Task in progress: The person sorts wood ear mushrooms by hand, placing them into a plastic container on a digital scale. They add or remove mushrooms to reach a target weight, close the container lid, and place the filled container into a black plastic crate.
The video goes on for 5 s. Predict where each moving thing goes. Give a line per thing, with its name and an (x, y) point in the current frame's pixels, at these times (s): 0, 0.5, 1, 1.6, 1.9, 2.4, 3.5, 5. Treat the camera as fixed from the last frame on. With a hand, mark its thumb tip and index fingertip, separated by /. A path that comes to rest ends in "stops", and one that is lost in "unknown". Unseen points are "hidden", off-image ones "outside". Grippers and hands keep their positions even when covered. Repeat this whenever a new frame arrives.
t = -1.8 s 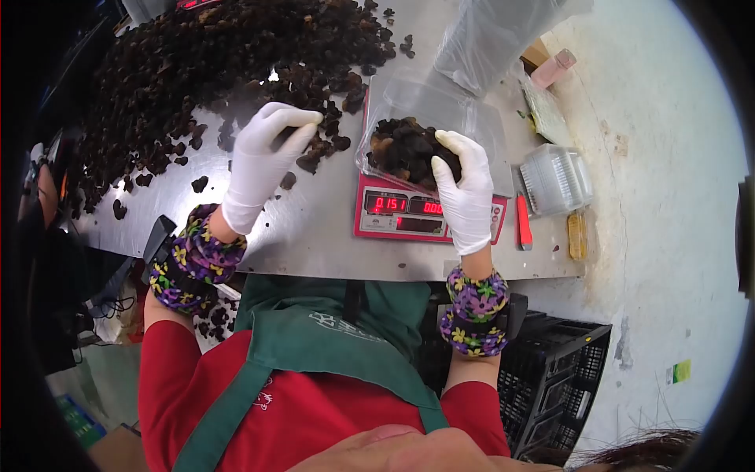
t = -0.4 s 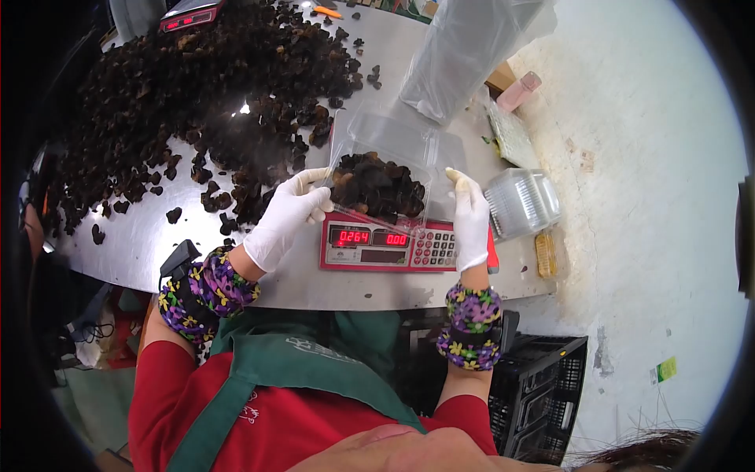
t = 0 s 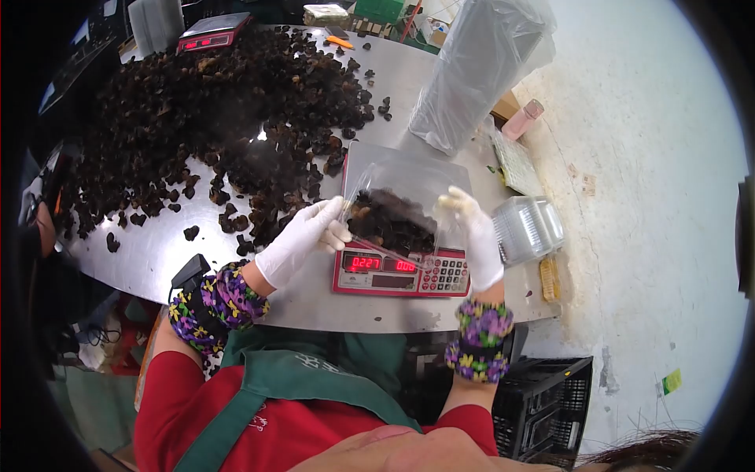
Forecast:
clear plastic clamshell container: (393, 221) (394, 230) (467, 302) (536, 392) hidden hidden hidden hidden
left hand: (343, 215)/(347, 206) (342, 246)/(343, 237) (385, 322)/(391, 308) (316, 254)/(324, 251) (262, 260)/(267, 253) (212, 239)/(213, 229) (239, 212)/(240, 202) (227, 233)/(231, 223)
right hand: (470, 202)/(452, 192) (422, 271)/(422, 273) (498, 325)/(517, 308) (550, 395)/(561, 396) (549, 286)/(556, 272) (530, 238)/(536, 236) (294, 297)/(288, 285) (287, 284)/(281, 269)

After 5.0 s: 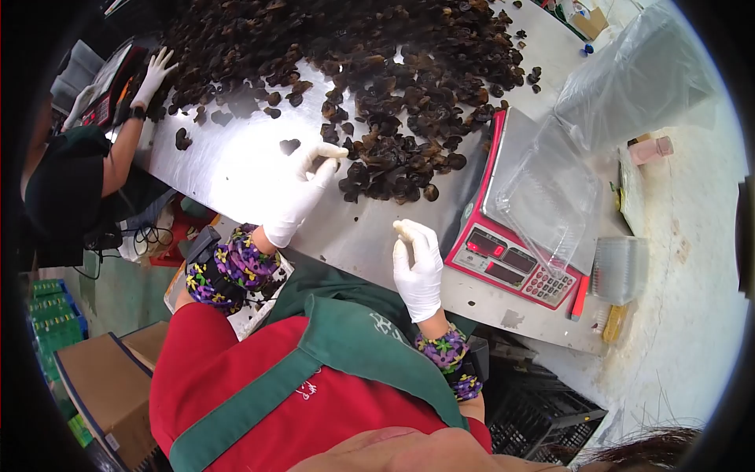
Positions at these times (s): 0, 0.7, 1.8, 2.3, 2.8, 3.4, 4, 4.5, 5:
handful of dark wood ear mushrooms: (380, 175) (394, 173) (518, 205) stops
left hand: (346, 166)/(352, 154) (398, 181)/(406, 174) (370, 133)/(365, 129) (388, 186)/(385, 183) (410, 186)/(411, 183) (261, 212)/(263, 208) (280, 201)/(273, 191) (299, 149)/(299, 131) (393, 125)/(402, 109)
right hand: (398, 243)/(399, 224) (536, 269)/(548, 251) (506, 291)/(518, 277) (412, 275)/(410, 265) (412, 270)/(411, 262) (413, 268)/(409, 259) (414, 267)/(410, 257) stops

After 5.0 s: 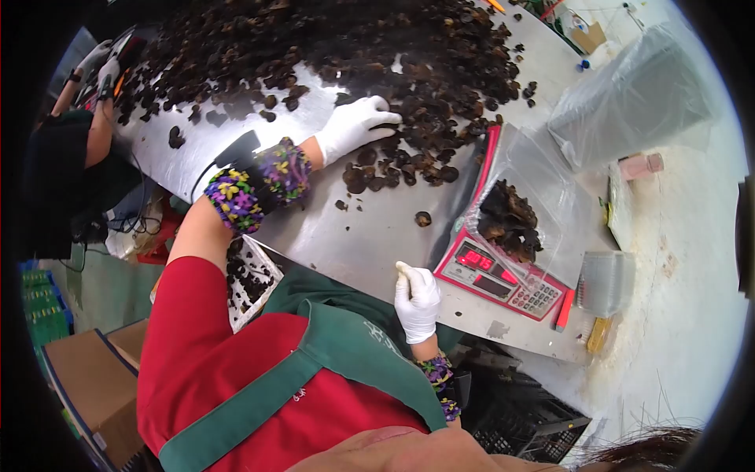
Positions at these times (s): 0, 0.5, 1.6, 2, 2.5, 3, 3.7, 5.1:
handful of dark wood ear mushrooms: (383, 130) (477, 167) (503, 211) (503, 211) hidden hidden hidden hidden
left hand: (389, 135)/(398, 120) (500, 180)/(521, 171) (373, 192)/(382, 160) (394, 173)/(398, 163) (514, 205)/(525, 191) (510, 211)/(529, 179) (402, 185)/(409, 171) (378, 181)/(384, 166)
right hand: (402, 275)/(401, 264) (401, 279)/(403, 268) (400, 281)/(402, 272) (402, 282)/(405, 275) (525, 254)/(547, 235) (534, 258)/(548, 239) (559, 288)/(564, 277) (577, 271)/(573, 257)

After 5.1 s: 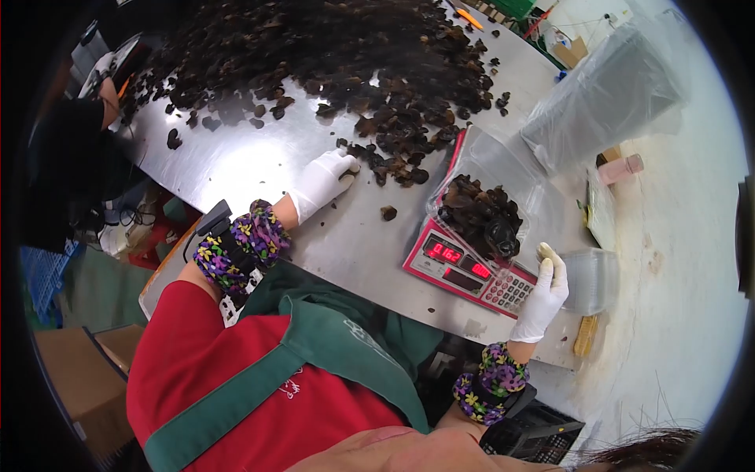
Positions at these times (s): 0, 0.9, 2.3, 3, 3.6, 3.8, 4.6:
clear plastic clamshell container: (490, 212) (490, 212) (526, 274) hidden hidden hidden hidden
clear plastic clamshell container: hidden hidden hidden hidden (586, 274) (627, 272) (508, 205)
left hand: (352, 182)/(357, 168) (461, 175)/(478, 164) (459, 297)/(468, 281) (432, 248)/(440, 247) (380, 131)/(388, 106) (425, 161)/(437, 121) (413, 182)/(415, 170)
right hand: (548, 259)/(543, 247) (555, 246)/(550, 234) (531, 311)/(557, 300) (561, 438)/(574, 434) (588, 284)/(594, 284) (607, 280)/(612, 282) (500, 297)/(512, 285)

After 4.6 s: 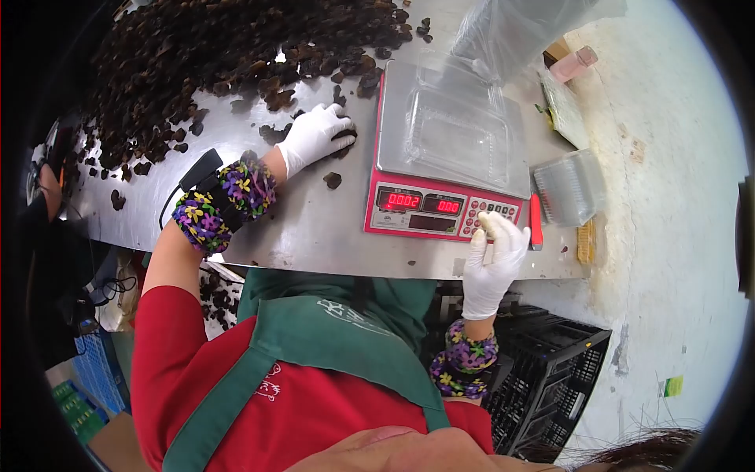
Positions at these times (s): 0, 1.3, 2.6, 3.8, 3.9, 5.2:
handful of dark wood ear mushrooms: (340, 139) (442, 140) (442, 140) hidden hidden hidden
handful of dark wood ear mushrooms: hidden (303, 143) (444, 100) (440, 122) (440, 122) hidden
handful of dark wood ear mushrooms: hidden hidden hidden (276, 72) (280, 74) (475, 140)
left hand: (348, 141)/(348, 127) (283, 167)/(272, 113) (455, 112)/(456, 104) (287, 71)/(274, 44) (295, 78)/(286, 56) (498, 165)/(512, 135)
right hand: (474, 231)/(482, 215) (371, 246)/(368, 238) (418, 247)/(417, 237) (333, 249)/(326, 241) (332, 249)/(326, 240) (443, 266)/(445, 259)

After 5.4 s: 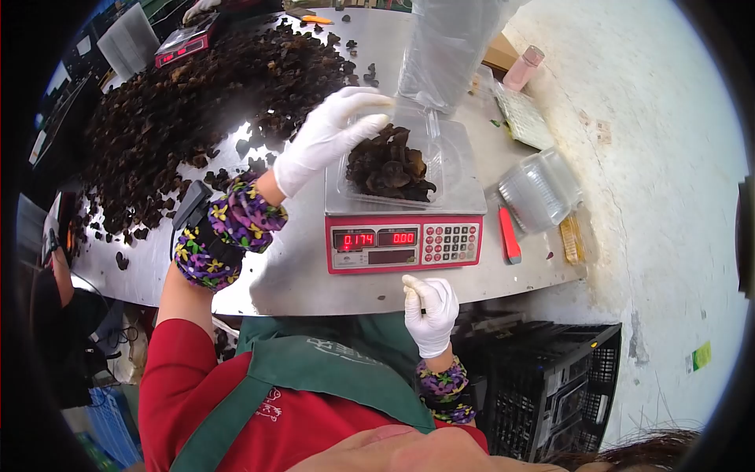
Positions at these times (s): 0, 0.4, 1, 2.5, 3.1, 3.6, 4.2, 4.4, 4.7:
clear plastic clamshell container: (393, 159) (393, 159) (393, 159) (392, 163) (393, 175) (452, 202) (544, 451) hidden hidden
left hand: (380, 126)/(387, 107) (287, 156)/(294, 147) (347, 173)/(349, 145) (344, 184)/(341, 167) (346, 195)/(344, 184) (385, 259)/(395, 238) (306, 197)/(317, 190) (313, 212)/(323, 204) (280, 215)/(292, 208)
right hand: (408, 287)/(407, 279) (442, 268)/(441, 259) (411, 133)/(399, 107) (465, 114)/(434, 124) (441, 209)/(440, 210) (485, 238)/(516, 215) (556, 454)/(552, 455) (563, 442)/(567, 446) (641, 299)/(647, 283)

